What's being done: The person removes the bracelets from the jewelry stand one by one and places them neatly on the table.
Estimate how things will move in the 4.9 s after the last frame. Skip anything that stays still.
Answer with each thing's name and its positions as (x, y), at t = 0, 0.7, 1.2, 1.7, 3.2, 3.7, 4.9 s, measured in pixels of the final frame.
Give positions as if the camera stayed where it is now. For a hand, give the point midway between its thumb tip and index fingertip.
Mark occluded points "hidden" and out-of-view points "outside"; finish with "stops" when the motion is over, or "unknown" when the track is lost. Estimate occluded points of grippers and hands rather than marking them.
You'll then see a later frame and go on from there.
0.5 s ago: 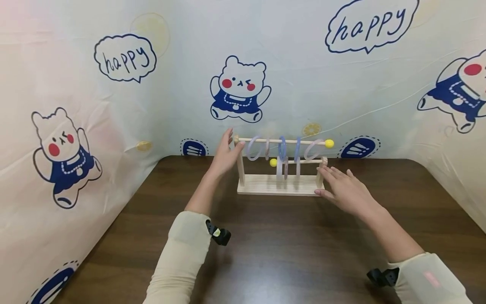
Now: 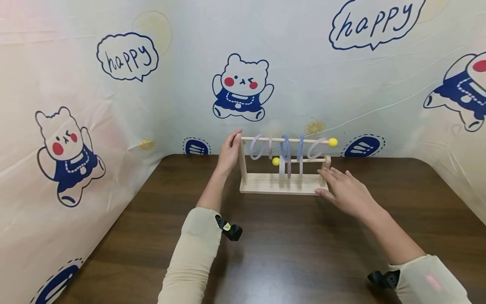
pale lilac bracelet: (317, 149) (317, 149) (318, 148) (320, 148) (319, 143) (325, 143) (345, 137)
right hand: (312, 181) (312, 159) (305, 148) (308, 151) (315, 148) (320, 149) (337, 145)

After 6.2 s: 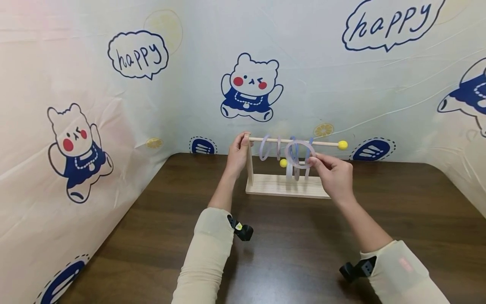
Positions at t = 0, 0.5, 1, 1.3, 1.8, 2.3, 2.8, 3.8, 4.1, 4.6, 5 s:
pale lilac bracelet: (301, 155) (281, 181) (276, 189) (273, 198) (269, 209) (269, 215) (268, 216) stops
right hand: (303, 157) (285, 179) (278, 190) (276, 198) (272, 208) (271, 212) (270, 213) (272, 217) (272, 217) (272, 216) (275, 212)

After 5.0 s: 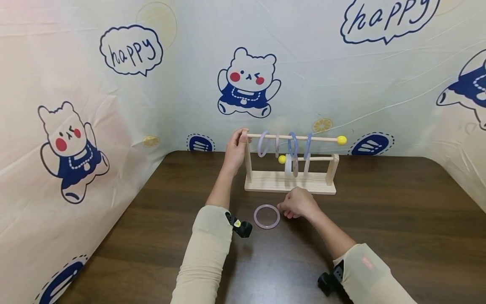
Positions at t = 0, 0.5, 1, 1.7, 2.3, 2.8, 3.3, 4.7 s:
right hand: (274, 210) (279, 202) (282, 186) (286, 166) (302, 152) (299, 147) (293, 147) (301, 147)

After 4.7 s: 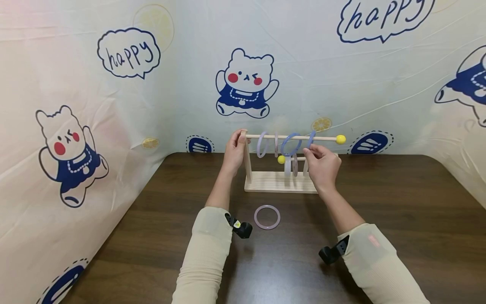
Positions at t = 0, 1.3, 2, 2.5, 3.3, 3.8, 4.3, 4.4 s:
blue bracelet: (311, 144) (322, 139) (333, 140) (340, 144) (323, 154) (314, 158) (304, 168) (303, 171)
right hand: (300, 147) (318, 143) (332, 143) (337, 147) (325, 157) (318, 162) (308, 169) (306, 172)

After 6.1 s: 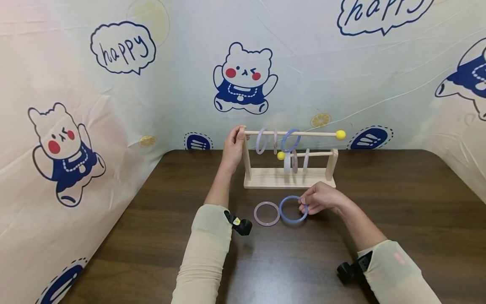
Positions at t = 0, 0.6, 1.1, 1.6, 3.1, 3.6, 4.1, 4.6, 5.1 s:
right hand: (294, 204) (295, 205) (298, 205) (300, 207) (297, 200) (292, 187) (284, 172) (282, 153) (278, 146)

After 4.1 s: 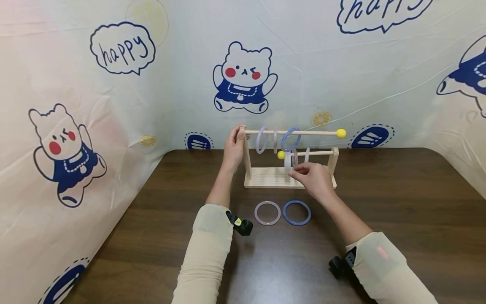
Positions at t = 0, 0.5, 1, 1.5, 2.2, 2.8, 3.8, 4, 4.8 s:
blue bracelet: (291, 139) (291, 139) (291, 139) (289, 138) (291, 138) (295, 138) (301, 137) (302, 138) (311, 137)
right hand: (284, 171) (282, 152) (278, 145) (274, 144) (278, 142) (287, 142) (297, 141) (299, 142) (309, 140)

